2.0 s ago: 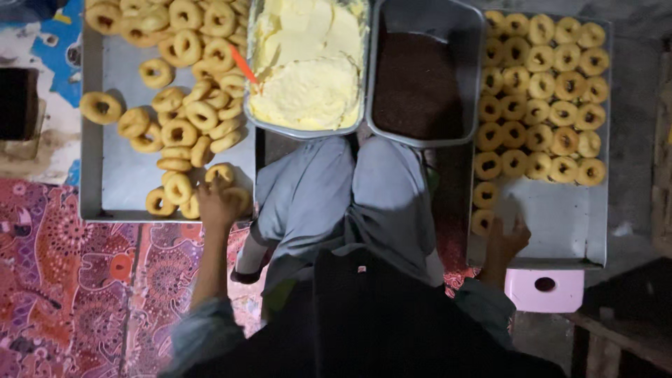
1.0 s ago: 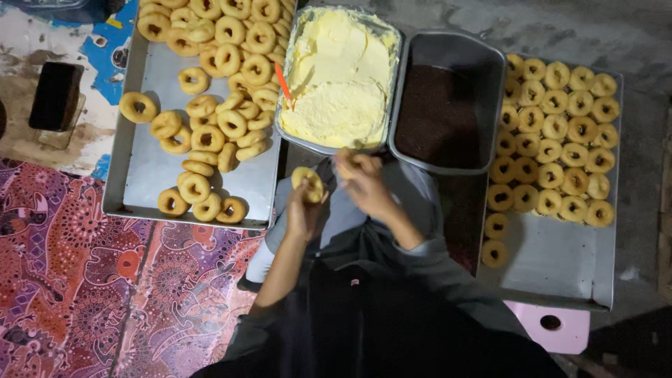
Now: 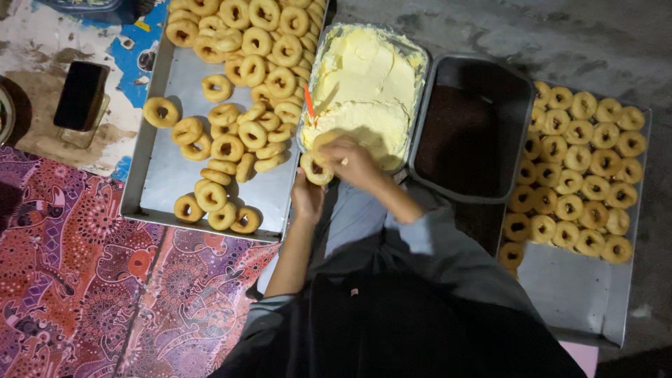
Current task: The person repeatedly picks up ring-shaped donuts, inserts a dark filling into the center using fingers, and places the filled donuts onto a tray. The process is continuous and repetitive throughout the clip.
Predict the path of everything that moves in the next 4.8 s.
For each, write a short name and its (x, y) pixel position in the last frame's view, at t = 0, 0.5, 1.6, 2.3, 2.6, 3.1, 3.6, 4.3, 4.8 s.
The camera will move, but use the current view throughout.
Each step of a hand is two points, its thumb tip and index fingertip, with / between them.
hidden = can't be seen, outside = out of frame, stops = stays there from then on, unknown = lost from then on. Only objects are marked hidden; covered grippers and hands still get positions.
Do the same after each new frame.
pale ring donut: (316, 169) (320, 176) (468, 155) hidden hidden hidden hidden hidden hidden
golden ring donut: (328, 144) (322, 162) (467, 145) (551, 296) (526, 304) (503, 308) stops
golden ring donut: (223, 215) (223, 215) (223, 215) (223, 215) (223, 215) hidden hidden (332, 228) (319, 202)
pale ring donut: (211, 196) (211, 196) (211, 196) (211, 196) (211, 196) (213, 183) (303, 192) (380, 200) (352, 136)
left hand: (298, 168)/(313, 158) (305, 171)/(317, 160) (456, 145)/(467, 143) (342, 166)/(345, 161) (272, 199)/(272, 196) (245, 197)/(203, 180) (317, 214)/(310, 193) (325, 224)/(341, 193) (303, 190)/(319, 187)
right hand: (331, 164)/(325, 152) (338, 180)/(330, 171) (497, 154)/(509, 143) (567, 294)/(567, 282) (535, 308)/(524, 282) (528, 289)/(543, 279) (418, 236)/(421, 216) (392, 189)/(381, 186) (346, 156)/(347, 138)

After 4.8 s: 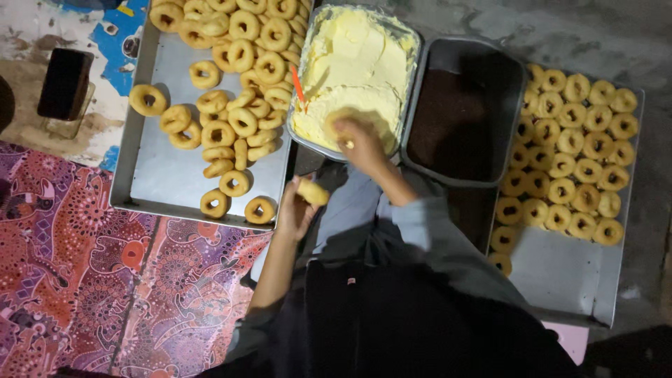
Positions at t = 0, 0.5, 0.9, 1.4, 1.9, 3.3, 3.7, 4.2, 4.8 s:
golden ring donut: (311, 192) (307, 163) (311, 163) (315, 170) (383, 158) hidden hidden hidden hidden
pale ring donut: (341, 124) (323, 139) (326, 137) (317, 157) (421, 136) (555, 246) (525, 240) stops
golden ring donut: (234, 183) (234, 183) (234, 183) (234, 183) (234, 183) (234, 183) (234, 183) (234, 178) (291, 192)
browned ring donut: (259, 210) (259, 210) (259, 210) (259, 210) (259, 210) (259, 210) (259, 210) (261, 199) (301, 189)
left hand: (292, 179)/(308, 176) (286, 158)/(306, 152) (293, 160)/(309, 151) (297, 157)/(313, 149) (368, 154)/(380, 149) (315, 181)/(309, 167) (233, 212)/(227, 206) (253, 183)/(246, 164) (280, 183)/(288, 180)
right hand: (334, 144)/(335, 126) (329, 160)/(320, 146) (330, 157)/(321, 145) (333, 163)/(325, 152) (421, 147)/(420, 136) (565, 244)/(560, 241) (552, 228)/(563, 231) (424, 191)/(428, 180) (305, 212)/(305, 198)

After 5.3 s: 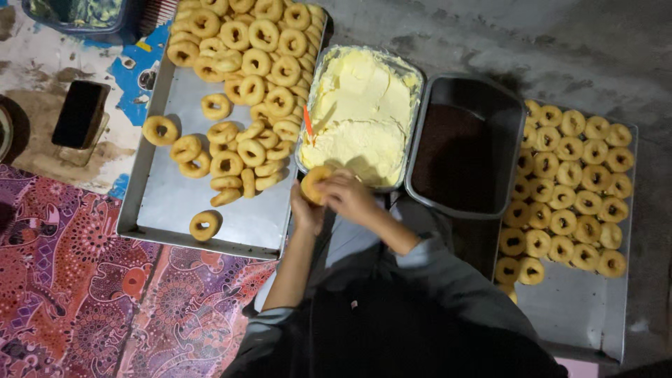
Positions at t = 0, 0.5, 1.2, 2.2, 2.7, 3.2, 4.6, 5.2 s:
golden ring donut: (314, 201) (322, 186) (329, 187) (457, 177) hidden hidden hidden hidden
browned ring donut: (317, 184) (343, 154) (331, 174) (461, 168) (538, 239) (555, 277) stops
golden ring donut: hidden hidden hidden hidden hidden hidden (325, 209) (318, 191)
pale ring donut: hidden hidden hidden hidden hidden hidden (341, 179) (341, 159)
left hand: (297, 184)/(313, 177) (309, 180)/(319, 171) (322, 183)/(328, 170) (449, 170)/(458, 167) (431, 177)/(419, 152) (276, 208)/(263, 195) (306, 200)/(328, 198) (297, 189)/(316, 180)
right hand: (333, 185)/(330, 175) (345, 172)/(339, 162) (349, 184)/(343, 174) (487, 178)/(495, 163) (568, 235)/(569, 231) (563, 276)/(562, 272) (340, 194)/(341, 180) (336, 181)/(331, 168)

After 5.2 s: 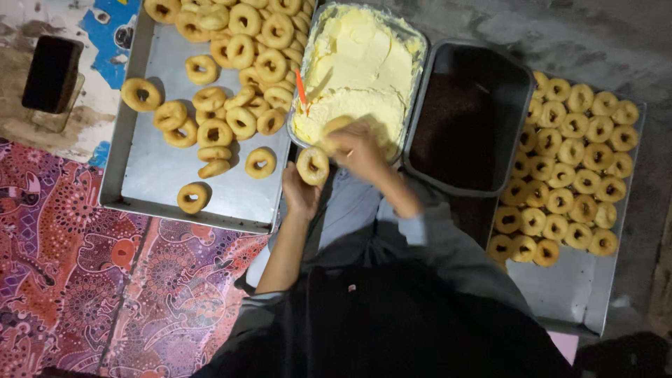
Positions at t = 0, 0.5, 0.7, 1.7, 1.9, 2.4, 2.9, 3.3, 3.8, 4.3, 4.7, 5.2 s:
golden ring donut: (312, 165) (312, 169) (317, 160) (461, 147) (489, 155) hidden hidden hidden hidden hidden hidden hidden
pale ring donut: (338, 131) (315, 154) (360, 118) (464, 136) (488, 150) (580, 265) (563, 256) stops
golden ring donut: (260, 163) (260, 163) (260, 163) (260, 163) (260, 163) (260, 163) (259, 147) (262, 132) (324, 181) (302, 166) stops
pale ring donut: hidden hidden hidden hidden hidden hidden hidden (246, 118) (367, 169) (335, 132) (338, 128) (319, 156)
left hand: (291, 162)/(310, 153) (295, 160)/(311, 151) (300, 161)/(313, 151) (455, 137)/(466, 134) (475, 143)/(474, 139) (302, 164)/(311, 165) (261, 148)/(239, 147) (260, 138)/(239, 121) (323, 181)/(313, 174) (281, 161)/(297, 154) (286, 159)/(302, 149) (293, 156)/(308, 147)
right hand: (332, 155)/(327, 142) (332, 162)/(327, 149) (343, 147)/(339, 134) (491, 144)/(515, 131) (498, 157)/(500, 149) (593, 254)/(598, 250) (600, 247)/(613, 261) (543, 193)/(561, 193) (367, 165)/(362, 158) (324, 150)/(320, 138) (334, 145)/(326, 137) (332, 163)/(326, 153)

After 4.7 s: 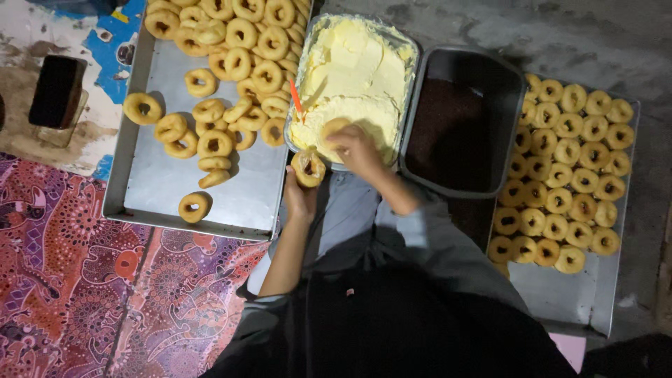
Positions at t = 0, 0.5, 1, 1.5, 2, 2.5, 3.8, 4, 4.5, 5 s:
golden ring donut: (308, 168) (311, 173) (417, 159) (467, 146) hidden hidden hidden hidden hidden hidden
pale ring donut: (335, 133) (310, 159) (445, 163) (470, 148) (502, 177) (600, 278) (594, 267) stops
golden ring donut: (213, 178) (213, 178) (213, 178) (213, 178) (213, 178) (213, 178) (306, 195) (323, 198) (294, 176) (294, 174)
browned ring donut: (193, 207) (193, 207) (193, 207) (193, 207) (193, 207) (193, 207) (314, 190) (350, 181) (321, 131) (298, 162)
left hand: (288, 166)/(303, 157) (295, 164)/(309, 155) (403, 160)/(408, 157) (444, 149)/(451, 149) (466, 150)/(463, 132) (316, 163)/(313, 155) (308, 185)/(300, 182) (319, 194)/(313, 183) (271, 170)/(292, 165) (275, 163)/(294, 154)
right hand: (334, 152)/(326, 144) (333, 169)/(326, 159) (448, 167)/(451, 155) (489, 161)/(496, 148) (529, 187)/(527, 180) (624, 270)/(618, 272) (341, 223)/(337, 212) (349, 189)/(354, 175) (316, 150)/(313, 137) (314, 166)/(306, 154)

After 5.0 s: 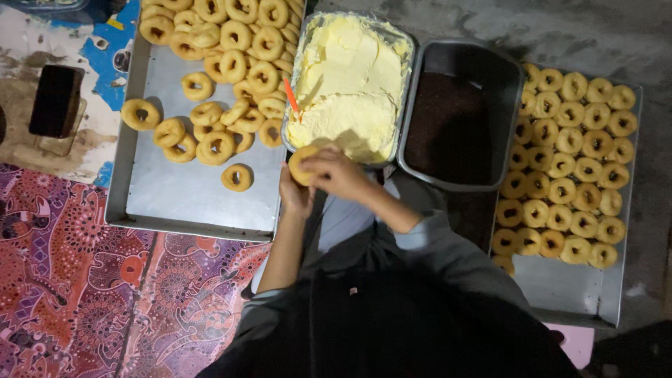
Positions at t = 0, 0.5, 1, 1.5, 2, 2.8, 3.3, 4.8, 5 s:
golden ring donut: (301, 175) (324, 164) (456, 151) (480, 157) hidden hidden hidden hidden hidden
browned ring donut: (306, 163) (335, 157) (458, 165) (454, 150) (533, 239) (522, 263) stops
golden ring donut: (236, 177) (236, 177) (236, 177) (236, 177) (236, 177) (237, 156) (298, 167) (331, 120) (296, 155)
golden ring donut: (215, 147) (215, 147) (215, 147) (215, 147) (215, 147) (222, 149) (283, 152) (300, 163) (295, 171)
left hand: (283, 164)/(302, 155) (307, 157)/(324, 148) (436, 158)/(436, 154) (449, 150)/(461, 147) (404, 163)/(405, 158) (246, 160)/(227, 155) (323, 170)/(302, 158) (282, 163)/(293, 152) (279, 160)/(294, 151)
right hand: (323, 166)/(315, 154) (348, 174)/(341, 165) (468, 169)/(471, 162) (485, 165)/(493, 152) (555, 240)/(552, 233) (553, 263)/(572, 272) (452, 238)/(449, 227) (318, 138)/(311, 130) (309, 157)/(301, 148)

